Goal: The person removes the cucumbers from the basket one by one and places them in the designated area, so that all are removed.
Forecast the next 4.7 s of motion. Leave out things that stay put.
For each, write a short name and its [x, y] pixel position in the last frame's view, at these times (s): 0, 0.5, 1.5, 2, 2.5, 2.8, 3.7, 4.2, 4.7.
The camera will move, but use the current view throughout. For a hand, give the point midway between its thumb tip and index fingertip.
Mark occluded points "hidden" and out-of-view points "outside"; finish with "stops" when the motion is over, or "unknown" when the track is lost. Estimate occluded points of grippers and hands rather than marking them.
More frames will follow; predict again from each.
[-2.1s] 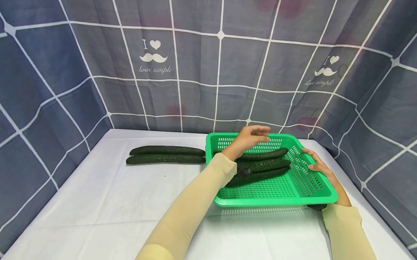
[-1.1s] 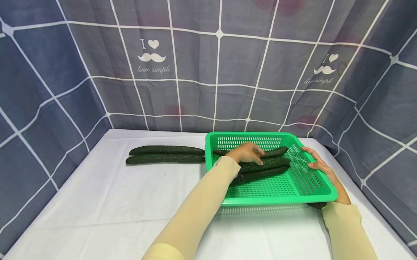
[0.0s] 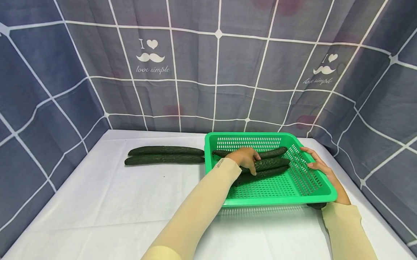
bumpy dark green cucumber: [253, 165] [253, 166] [258, 159] [261, 153] [263, 154] [259, 154] [238, 154] [216, 153] [200, 156]
left hand: [259, 168] [258, 168] [264, 160] [266, 154] [268, 155] [264, 155] [236, 154] [218, 154] [201, 158]

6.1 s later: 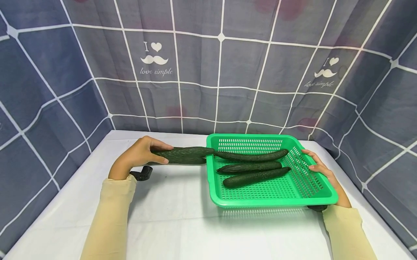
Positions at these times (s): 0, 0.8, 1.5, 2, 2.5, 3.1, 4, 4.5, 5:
bumpy dark green cucumber: [169, 155] [163, 158] [166, 164] stops
left hand: [168, 157] [162, 159] [167, 165] [167, 167] [167, 166] [165, 164] [170, 146] [179, 138] [192, 139]

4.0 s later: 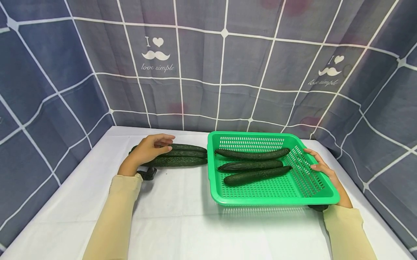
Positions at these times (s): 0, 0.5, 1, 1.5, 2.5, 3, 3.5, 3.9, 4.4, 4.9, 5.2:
left hand: [171, 143] [180, 136] [193, 137] [213, 132] [254, 126] [265, 130] [275, 135] [280, 140] [286, 149] [281, 162] [275, 170]

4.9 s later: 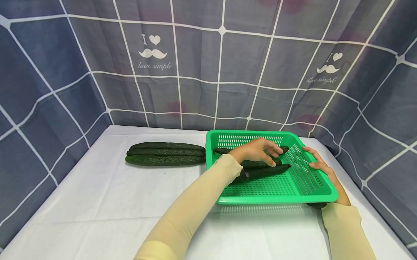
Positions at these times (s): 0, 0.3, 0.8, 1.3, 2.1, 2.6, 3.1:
left hand: [280, 161] [274, 168] [266, 172] [261, 177] [266, 170] [264, 174] [266, 176]

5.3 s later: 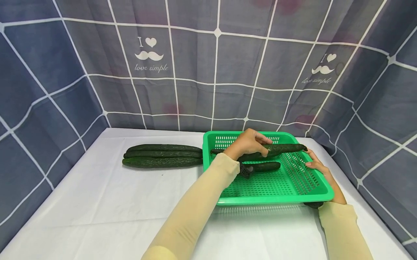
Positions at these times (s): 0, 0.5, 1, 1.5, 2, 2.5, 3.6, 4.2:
dark green cucumber with a tapered tip: [264, 152] [259, 150] [255, 148] [244, 148] [230, 153] [213, 158] [180, 160] [165, 161]
left hand: [270, 151] [266, 149] [260, 148] [249, 149] [240, 152] [226, 157] [188, 161] [167, 161]

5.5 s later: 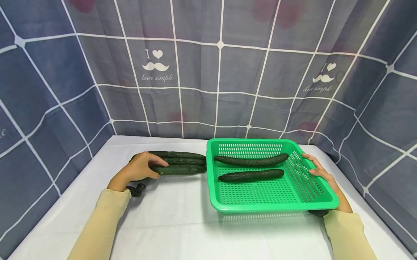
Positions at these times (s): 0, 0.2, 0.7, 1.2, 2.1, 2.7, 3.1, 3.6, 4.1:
left hand: [161, 172] [163, 174] [165, 180] [166, 182] [173, 161] [187, 156] [198, 147] [220, 136] [253, 133]

